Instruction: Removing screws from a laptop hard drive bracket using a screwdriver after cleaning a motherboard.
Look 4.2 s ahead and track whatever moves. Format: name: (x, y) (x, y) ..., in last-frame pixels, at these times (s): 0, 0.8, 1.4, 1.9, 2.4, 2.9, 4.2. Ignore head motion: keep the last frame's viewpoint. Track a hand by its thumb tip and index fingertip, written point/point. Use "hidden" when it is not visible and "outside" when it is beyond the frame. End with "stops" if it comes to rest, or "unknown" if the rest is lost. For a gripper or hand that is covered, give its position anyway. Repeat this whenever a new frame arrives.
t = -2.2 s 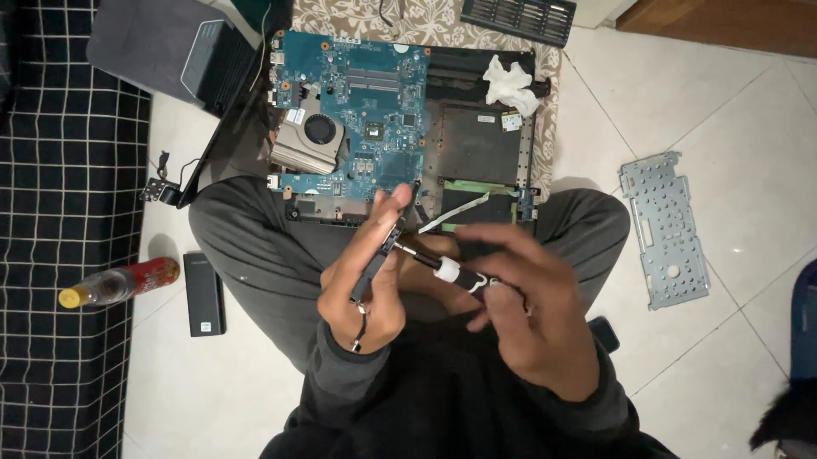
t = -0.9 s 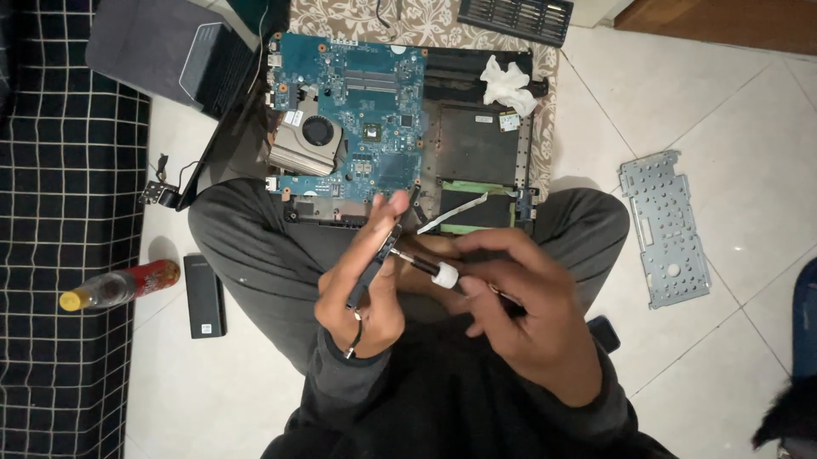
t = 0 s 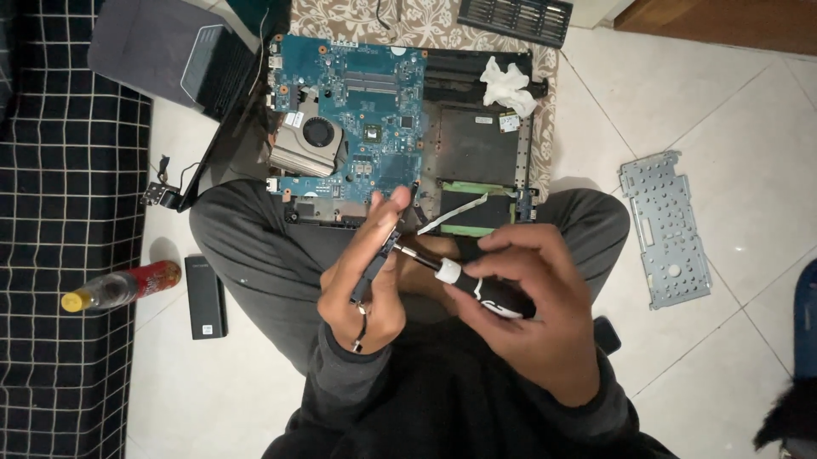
right hand: (452, 296)/(477, 267) (437, 307)/(466, 251) (439, 302)/(476, 256) (442, 302)/(469, 281) (451, 303)/(452, 273) (462, 290)/(462, 270) (445, 316)/(469, 263)

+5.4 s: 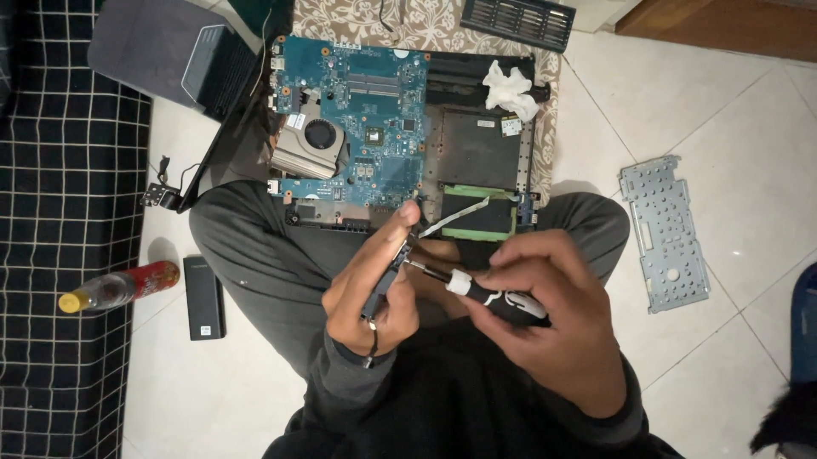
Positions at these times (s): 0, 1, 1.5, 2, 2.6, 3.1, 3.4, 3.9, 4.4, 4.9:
right hand: (469, 308)/(489, 285) (497, 319)/(500, 280) (517, 282)/(473, 270) (490, 329)/(496, 273) (502, 327)/(498, 261) (471, 311)/(484, 283) (473, 310)/(477, 277) (491, 301)/(474, 278) (508, 280)/(467, 279) (494, 303)/(473, 265)

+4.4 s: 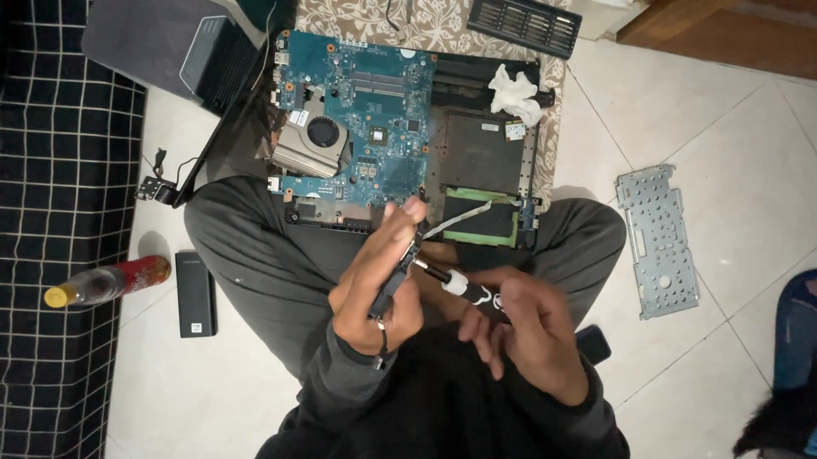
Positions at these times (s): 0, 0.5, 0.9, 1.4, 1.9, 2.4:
right hand: (510, 283)/(468, 281) (495, 306)/(475, 267) (473, 317)/(502, 273) (470, 314)/(496, 277) (513, 289)/(482, 270) (476, 315)/(477, 264)

